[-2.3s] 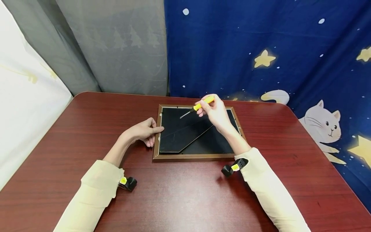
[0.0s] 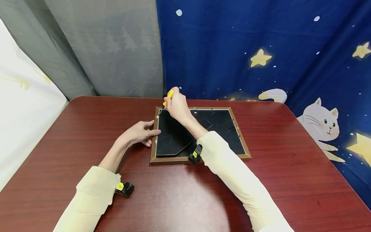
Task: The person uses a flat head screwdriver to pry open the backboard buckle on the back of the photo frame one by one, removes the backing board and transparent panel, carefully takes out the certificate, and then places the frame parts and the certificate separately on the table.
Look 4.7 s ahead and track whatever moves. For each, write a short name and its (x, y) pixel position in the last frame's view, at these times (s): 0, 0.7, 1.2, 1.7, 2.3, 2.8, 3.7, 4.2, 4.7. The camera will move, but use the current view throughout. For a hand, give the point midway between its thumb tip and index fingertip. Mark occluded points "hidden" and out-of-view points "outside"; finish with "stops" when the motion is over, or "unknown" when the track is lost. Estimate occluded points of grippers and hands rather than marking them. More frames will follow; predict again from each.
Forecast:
yellow-handled screwdriver: (166, 102) (158, 99) (170, 99) (190, 92) (222, 109) (248, 122) (263, 161) (264, 167) (265, 172)
right hand: (162, 96) (152, 98) (168, 91) (192, 85) (219, 95) (242, 111) (253, 148) (255, 155) (256, 159)

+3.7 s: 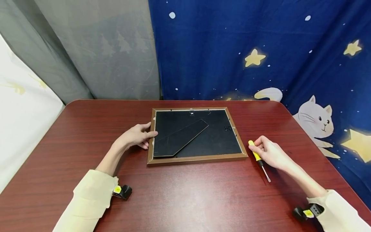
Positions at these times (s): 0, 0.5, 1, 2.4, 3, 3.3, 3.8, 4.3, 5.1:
yellow-handled screwdriver: (259, 160) (260, 166) (261, 171) (261, 174) stops
right hand: (249, 147) (251, 154) (252, 158) (236, 125) (206, 125) (199, 125) (195, 127) (196, 124) (203, 122)

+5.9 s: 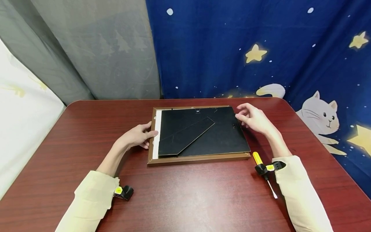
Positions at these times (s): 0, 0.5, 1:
right hand: (234, 112) (233, 120) (234, 119)

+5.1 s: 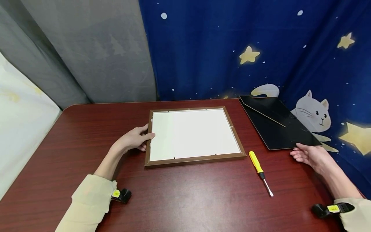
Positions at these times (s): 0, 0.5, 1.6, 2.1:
right hand: (292, 146) (291, 148) (260, 127) (242, 120)

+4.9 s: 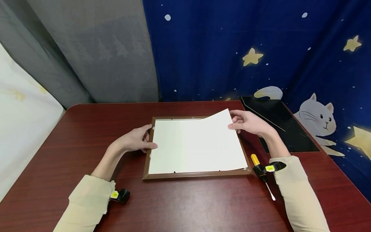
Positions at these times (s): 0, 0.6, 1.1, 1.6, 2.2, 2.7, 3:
white paper certificate: (195, 144) (196, 142) (193, 141) (193, 143) (194, 147) (193, 131) (193, 115)
left hand: (150, 135) (152, 125) (180, 126) (200, 128) (203, 125) (189, 121) (180, 116)
right hand: (225, 121) (225, 113) (217, 113) (205, 118) (202, 121) (210, 114) (214, 110)

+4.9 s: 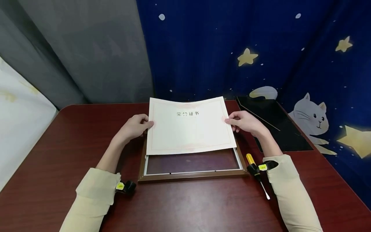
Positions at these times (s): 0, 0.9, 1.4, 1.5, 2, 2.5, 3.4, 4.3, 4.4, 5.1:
wooden photo frame: (191, 148) (190, 149) (191, 151) (191, 152) (192, 164) (192, 172) stops
white paper certificate: (189, 127) (189, 127) (189, 129) (188, 131) (190, 140) (190, 144) (203, 103) (206, 114) (207, 117) (210, 118)
left hand: (148, 125) (148, 123) (148, 126) (147, 127) (147, 137) (146, 141) (161, 109) (167, 121) (168, 123) (172, 123)
right hand: (223, 122) (224, 128) (225, 130) (225, 131) (226, 138) (229, 141) (239, 106) (239, 117) (238, 119) (242, 122)

